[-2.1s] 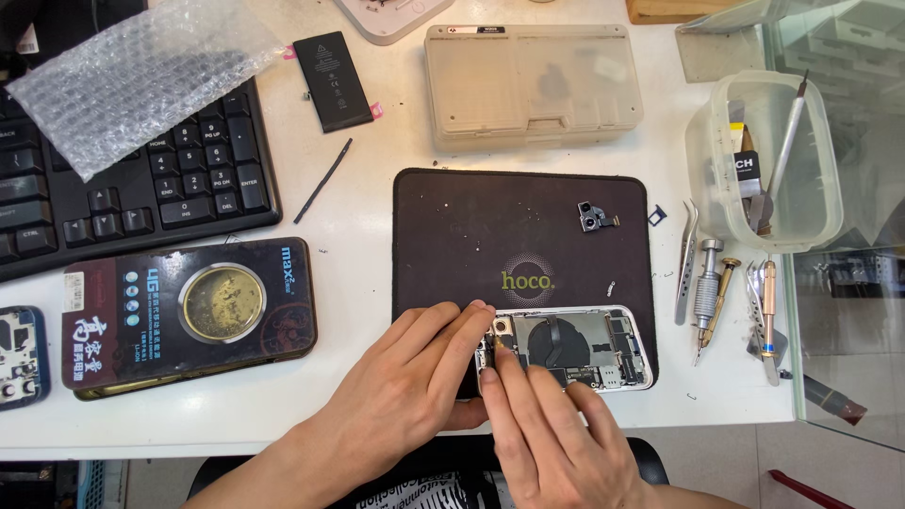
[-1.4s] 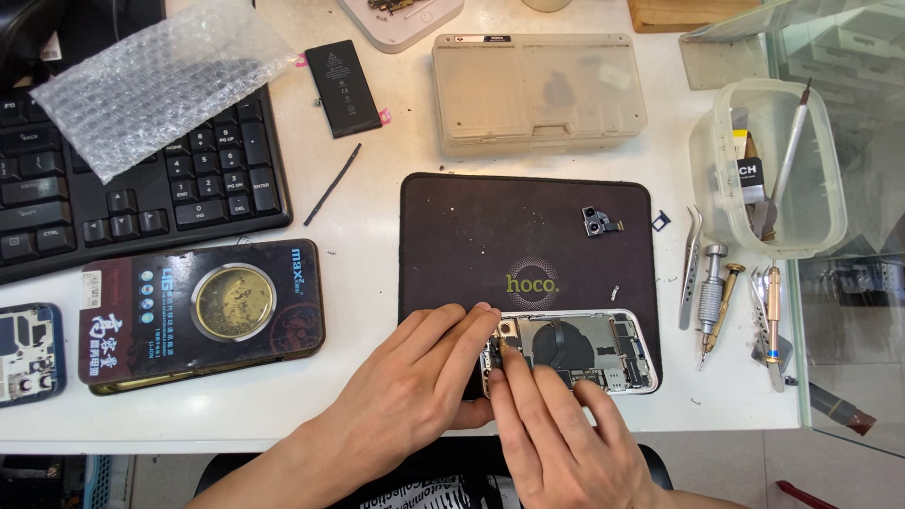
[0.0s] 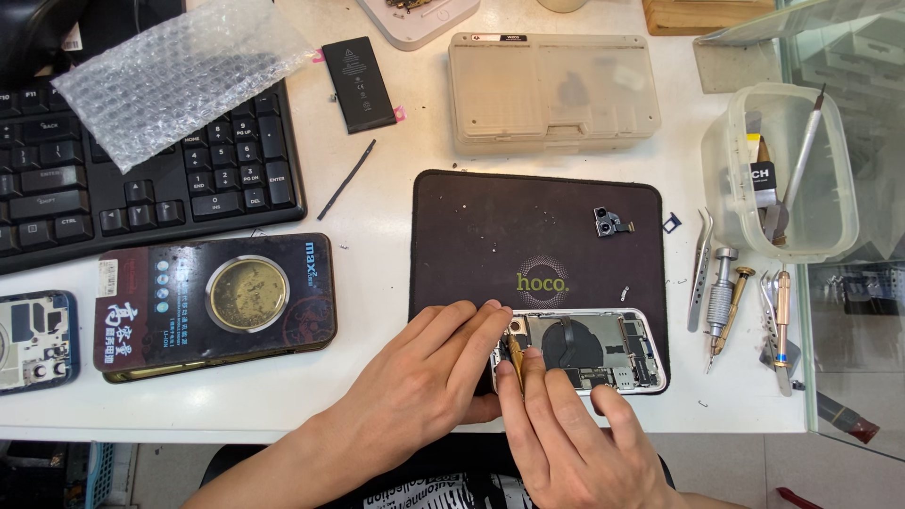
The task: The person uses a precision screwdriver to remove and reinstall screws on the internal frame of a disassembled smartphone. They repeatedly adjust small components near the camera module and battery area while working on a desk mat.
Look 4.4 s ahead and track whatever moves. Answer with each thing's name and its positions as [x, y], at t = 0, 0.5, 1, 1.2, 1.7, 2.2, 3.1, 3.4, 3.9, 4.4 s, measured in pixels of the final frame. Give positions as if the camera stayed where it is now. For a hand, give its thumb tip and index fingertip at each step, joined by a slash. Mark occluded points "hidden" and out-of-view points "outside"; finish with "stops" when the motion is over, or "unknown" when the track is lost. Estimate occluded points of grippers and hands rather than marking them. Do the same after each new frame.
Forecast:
gold screwdriver with red band: [522, 379] [559, 406] [535, 270] [511, 258] [498, 252] [508, 237] [533, 176] [519, 181] [562, 225] [593, 310]
left hand: [499, 406]/[497, 312] [507, 417]/[499, 308] [508, 414]/[500, 317] [509, 405]/[495, 316] [498, 363]/[499, 318] [504, 377]/[500, 320] [513, 401]/[507, 319] [513, 405]/[505, 319] [467, 327]/[449, 297] [513, 346]/[506, 324]
right hand: [521, 411]/[515, 370] [557, 441]/[554, 378] [526, 266]/[520, 239] [488, 263]/[489, 239] [496, 252]/[500, 232] [507, 241]/[500, 214] [532, 186]/[544, 149] [514, 192]/[525, 150] [567, 233]/[582, 173] [592, 316]/[604, 255]

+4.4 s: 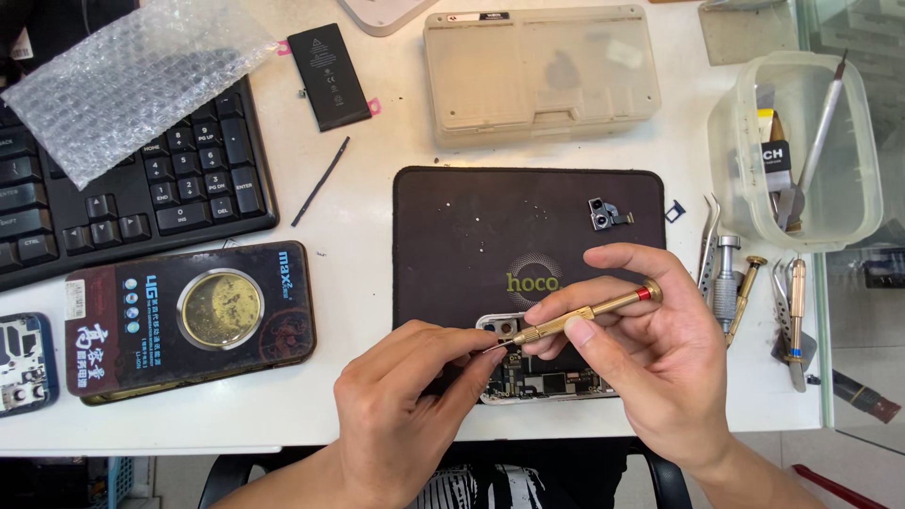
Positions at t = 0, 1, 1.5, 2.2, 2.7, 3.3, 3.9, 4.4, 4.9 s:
gold screwdriver with red band: [583, 314] [617, 325] [743, 304] [693, 295] stops
brass screwdriver with dark band: [744, 297] [744, 297] [744, 297] [753, 293] [728, 355] [620, 358] [617, 357] [613, 356] [628, 389]
left hand: [496, 355]/[487, 333] [508, 357]/[501, 343] [497, 355]/[496, 341] [506, 349]/[497, 341] [508, 359]/[506, 346] [508, 357]/[500, 349] [507, 365]/[501, 352] [506, 368]/[502, 349] [514, 438]/[508, 316]
right hand: [582, 321]/[596, 253] [623, 332]/[654, 257] [732, 325]/[765, 265] [754, 282]/[770, 285] [755, 362]/[747, 341] [585, 356]/[695, 299] [580, 354]/[686, 297] [578, 356]/[676, 294] [611, 383]/[686, 388]

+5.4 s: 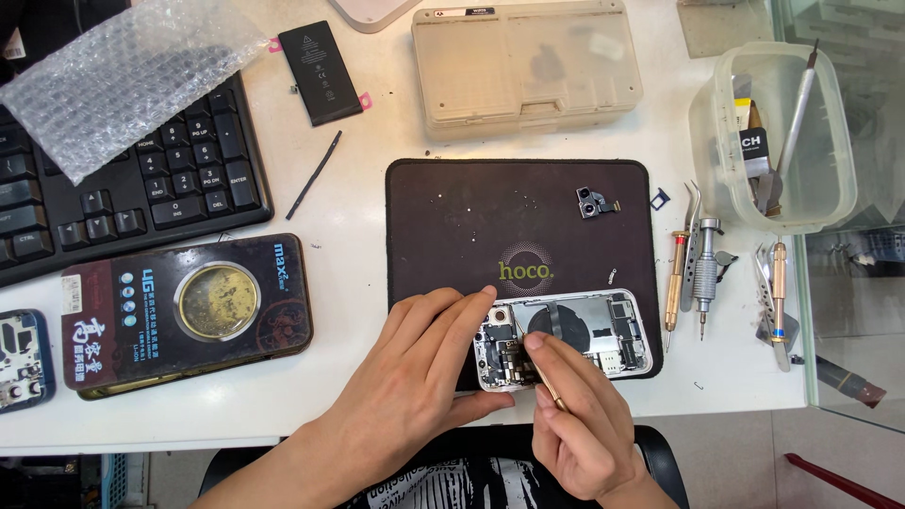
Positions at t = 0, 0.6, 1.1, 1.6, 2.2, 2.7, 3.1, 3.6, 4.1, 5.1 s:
brass screwdriver with dark band: [552, 389] [540, 380] [528, 380] [524, 375] [519, 382] [520, 384] [519, 385] [530, 392] [531, 383] [544, 391]
left hand: [504, 406]/[486, 291] [506, 408]/[482, 299] [504, 408]/[484, 299] [502, 409]/[484, 302] [501, 406]/[488, 303] [497, 410]/[486, 307] [490, 405]/[490, 308] [493, 405]/[488, 307] [498, 412]/[486, 307] [503, 411]/[444, 262]
right hand: [538, 384]/[560, 392] [526, 379]/[544, 381] [524, 375]/[531, 381] [525, 387]/[525, 363] [520, 393]/[513, 368] [520, 387]/[516, 362] [510, 384]/[507, 365] [515, 393]/[508, 364] [522, 379]/[516, 367] [528, 388]/[517, 365]

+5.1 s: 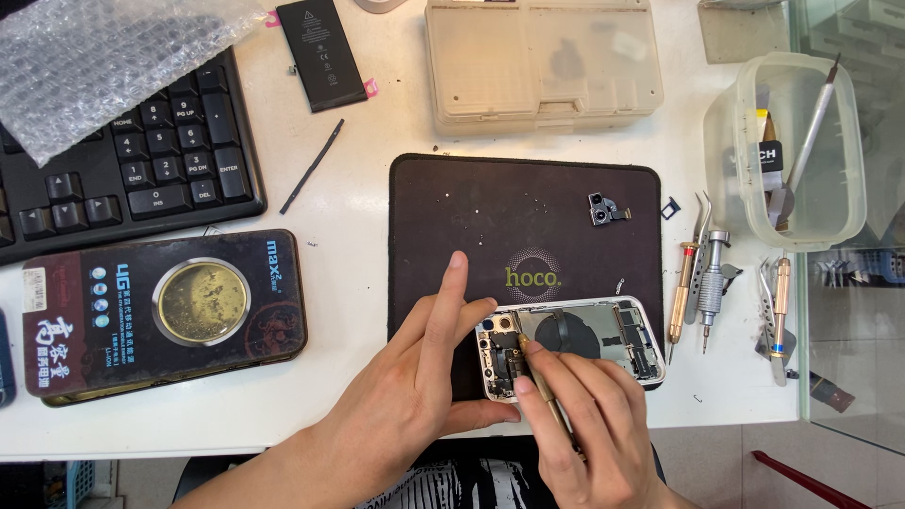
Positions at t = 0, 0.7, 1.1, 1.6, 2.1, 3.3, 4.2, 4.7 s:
gold screwdriver with red band: [682, 296] [682, 296] [682, 296] [682, 296] [682, 296] [682, 296] [682, 296] [703, 266]
brass screwdriver with dark band: [552, 400] [633, 399] [626, 395] [635, 394] [623, 393] [769, 338] [726, 304] [738, 302]
left hand: [510, 421]/[456, 265] [501, 415]/[479, 273] [503, 415]/[484, 273] [500, 405]/[486, 281] [501, 401]/[484, 272] [459, 290]/[457, 271] [467, 328]/[451, 319] [480, 351]/[474, 334]
right hand: [533, 395]/[526, 373] [630, 411]/[651, 385] [643, 399]/[670, 358] [644, 395]/[677, 356] [622, 393]/[641, 362] [754, 334]/[771, 310] [687, 275]/[700, 262] [700, 274]/[711, 249]

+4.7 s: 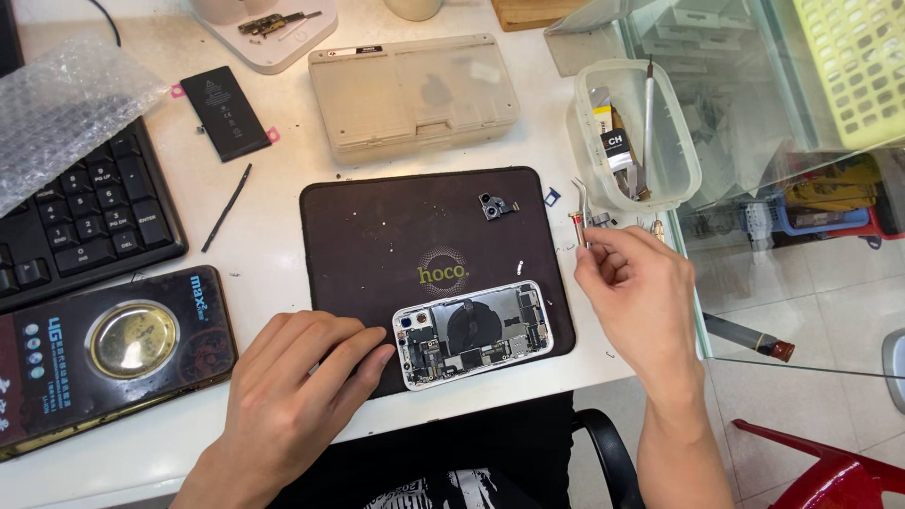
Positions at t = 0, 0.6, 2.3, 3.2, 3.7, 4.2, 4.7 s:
gold screwdriver with red band: [581, 243] [633, 277] [570, 269] stops
rose-gold screwdriver with blue band: [659, 230] [659, 230] [674, 346] [453, 338] [426, 346] stops
left hand: [384, 349]/[371, 332] [384, 347]/[376, 327] [418, 383]/[406, 341] [422, 404]/[409, 306] [422, 404]/[407, 309] [421, 403]/[403, 306] [420, 407]/[397, 299]
right hand: [581, 251]/[585, 228] [630, 284]/[641, 264] [734, 292]/[733, 264] [446, 352]/[454, 297] [426, 367]/[417, 332] [430, 359]/[423, 329] [448, 352]/[435, 326]

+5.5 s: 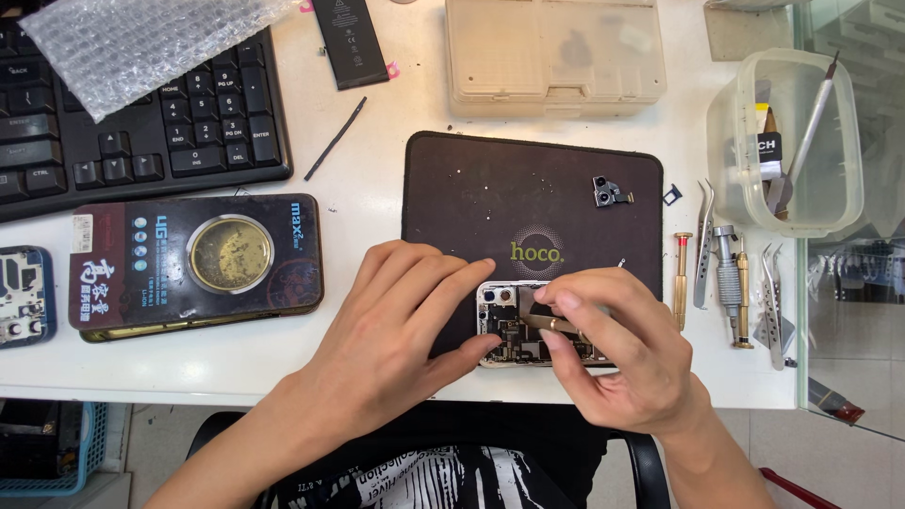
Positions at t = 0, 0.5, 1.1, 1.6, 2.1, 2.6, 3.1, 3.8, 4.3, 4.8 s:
gold screwdriver with red band: [680, 284] [680, 284] [680, 284] [680, 284] [680, 284] [680, 284] [740, 315] [536, 376] [526, 371] [515, 376]
rose-gold screwdriver with blue band: [552, 324] [610, 317] [652, 294] [754, 291] outside [723, 270] [711, 287] stops
left hand: [487, 349]/[486, 264] [496, 350]/[496, 296] [491, 307]/[487, 296] [443, 295]/[469, 252] [486, 326]/[497, 264] [493, 358]/[499, 269] [501, 383]/[504, 260] [499, 380]/[505, 267] [497, 382]/[506, 269] [481, 391]/[503, 266]
right hand: [537, 328]/[559, 288] [584, 319]/[652, 252] [628, 293]/[711, 229] [724, 288]/[821, 250] [863, 335]/outside [689, 293]/[700, 269] [736, 307]/[753, 307] [520, 365]/[528, 367] [498, 374]/[506, 365] [492, 372]/[492, 351]

